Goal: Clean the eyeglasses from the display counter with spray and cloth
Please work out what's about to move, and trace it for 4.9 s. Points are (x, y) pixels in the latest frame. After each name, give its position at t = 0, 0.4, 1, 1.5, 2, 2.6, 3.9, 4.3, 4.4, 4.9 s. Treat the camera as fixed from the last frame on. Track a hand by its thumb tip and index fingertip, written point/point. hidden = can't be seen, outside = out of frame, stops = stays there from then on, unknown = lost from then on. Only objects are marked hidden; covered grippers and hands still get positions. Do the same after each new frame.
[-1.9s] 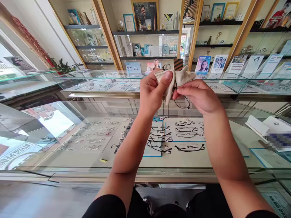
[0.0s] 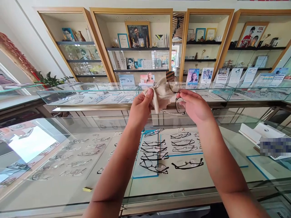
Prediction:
beige cleaning cloth: (161, 95) (166, 109) (164, 106) (168, 109) (169, 111) (172, 107) (177, 111) (167, 101) (173, 106) (173, 116)
thin black-rimmed eyeglasses: (177, 94) (174, 94) (167, 96) (169, 93) (168, 94) (172, 92) (175, 91) (172, 89) (170, 89) (173, 93)
left hand: (154, 87)/(158, 98) (170, 96)/(170, 108) (164, 92)/(168, 101) (169, 95)/(172, 107) (177, 106)/(174, 105) (182, 109)/(177, 109) (173, 97)/(167, 110) (179, 103)/(169, 111) (181, 105)/(171, 110) (174, 96)/(174, 103)
right hand: (178, 94)/(177, 94) (175, 94)/(173, 94) (169, 97)/(167, 98) (170, 96)/(168, 96) (170, 96)/(170, 97) (174, 92)/(172, 95) unknown

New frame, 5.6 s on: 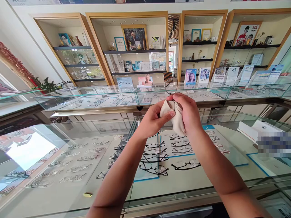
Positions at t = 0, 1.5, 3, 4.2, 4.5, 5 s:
beige cleaning cloth: (175, 115) (168, 118) (153, 110) (139, 110) (132, 108) (133, 108)
thin black-rimmed eyeglasses: (171, 95) (169, 95) (176, 104) (169, 95) (160, 91) (162, 91)
left hand: (180, 113)/(175, 112) (171, 101)/(167, 113) (173, 110)/(163, 92) (161, 102)/(145, 90) (152, 99)/(137, 87) (154, 99)/(138, 87)
right hand: (172, 95)/(170, 100) (168, 98)/(166, 100) (177, 102)/(179, 112) (207, 83)/(195, 98) (184, 94)/(188, 82) (173, 100)/(177, 81)

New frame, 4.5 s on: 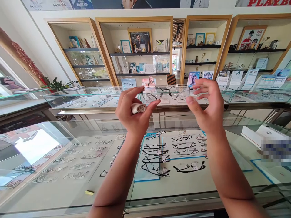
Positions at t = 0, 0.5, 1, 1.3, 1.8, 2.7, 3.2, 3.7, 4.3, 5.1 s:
beige cleaning cloth: (138, 108) (139, 108) (142, 107) (142, 108) (141, 107) (143, 109) stops
right hand: (188, 96)/(193, 85) (177, 102)/(182, 84) (178, 100)/(181, 85) (177, 99)/(185, 83) (176, 99)/(183, 84) (178, 100)/(184, 79) (178, 100)/(186, 79) (177, 99)/(183, 81) (175, 99)/(181, 84) (177, 100)/(181, 84)

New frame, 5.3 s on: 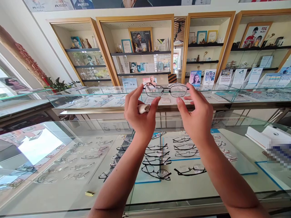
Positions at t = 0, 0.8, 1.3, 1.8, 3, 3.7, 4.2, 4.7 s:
left hand: (157, 97)/(144, 86) (155, 97)/(147, 86) (156, 97)/(147, 88) (157, 97)/(145, 87) (157, 98)/(144, 87) (156, 98)/(142, 88) (161, 98)/(150, 89) (161, 98)/(150, 89)
right hand: (180, 99)/(183, 82) (182, 98)/(182, 78) (183, 98)/(183, 77) (181, 99)/(182, 82) (180, 99)/(182, 80) (191, 93)/(185, 81) (192, 89)/(186, 89) (188, 90)/(180, 87)

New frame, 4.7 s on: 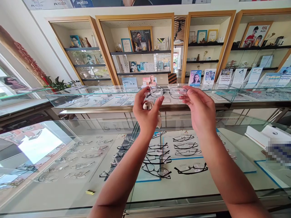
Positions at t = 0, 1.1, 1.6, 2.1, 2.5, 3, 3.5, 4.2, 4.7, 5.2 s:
beige cleaning cloth: (149, 108) (154, 109) (157, 110) (162, 116) (175, 116) hidden hidden hidden hidden (147, 118)
thin black-rimmed eyeglasses: (167, 92) (175, 106) (176, 101) (172, 101) (184, 116) (194, 150) (197, 158) (191, 157) (188, 160) (188, 160)
thin light metal-framed eyeglasses: (186, 152) (186, 152) (186, 152) (186, 152) (186, 152) (186, 152) (186, 152) (186, 152) (195, 143) (167, 110)
left hand: (161, 97)/(151, 88) (172, 108)/(164, 92) (170, 102)/(167, 103) (176, 106)/(172, 109) (179, 120)/(180, 121) (187, 149)/(187, 153) (188, 154)/(187, 156) (187, 147)/(185, 151) (188, 142)/(186, 145) (161, 113)/(160, 116)
right hand: (188, 89)/(180, 86) (175, 103)/(174, 107) (176, 100)/(176, 103) (175, 108)/(171, 110) (200, 105)/(197, 107) (200, 113)/(208, 122) (197, 114)/(208, 123) (197, 114)/(209, 124) (207, 110)/(211, 121) (194, 116)/(200, 128)

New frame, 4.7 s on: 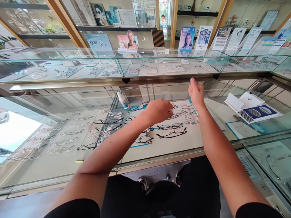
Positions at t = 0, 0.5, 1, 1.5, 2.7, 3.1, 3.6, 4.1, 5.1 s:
beige cleaning cloth: hidden (111, 86) (106, 80) (120, 83) (122, 79) (123, 83) (124, 78) (115, 80) (127, 83)
thin light metal-framed eyeglasses: (174, 113) (112, 60) hidden hidden (116, 41) (112, 44) (113, 44) (100, 43) (117, 51)
left hand: (169, 112)/(168, 115) (130, 78)/(131, 83) (124, 61)/(125, 68) (134, 56)/(135, 62) (135, 63)/(136, 69) (135, 60)/(136, 66) (138, 61)/(138, 68) (114, 47)/(117, 55) (140, 60)/(137, 68)
right hand: (192, 77)/(194, 91) (176, 84)/(182, 98) (177, 22)/(158, 73) (139, 49)/(156, 60) (174, 48)/(172, 48) (158, 49)/(152, 48) (145, 58)/(137, 54) (151, 64)/(150, 66) (136, 74)/(132, 70)

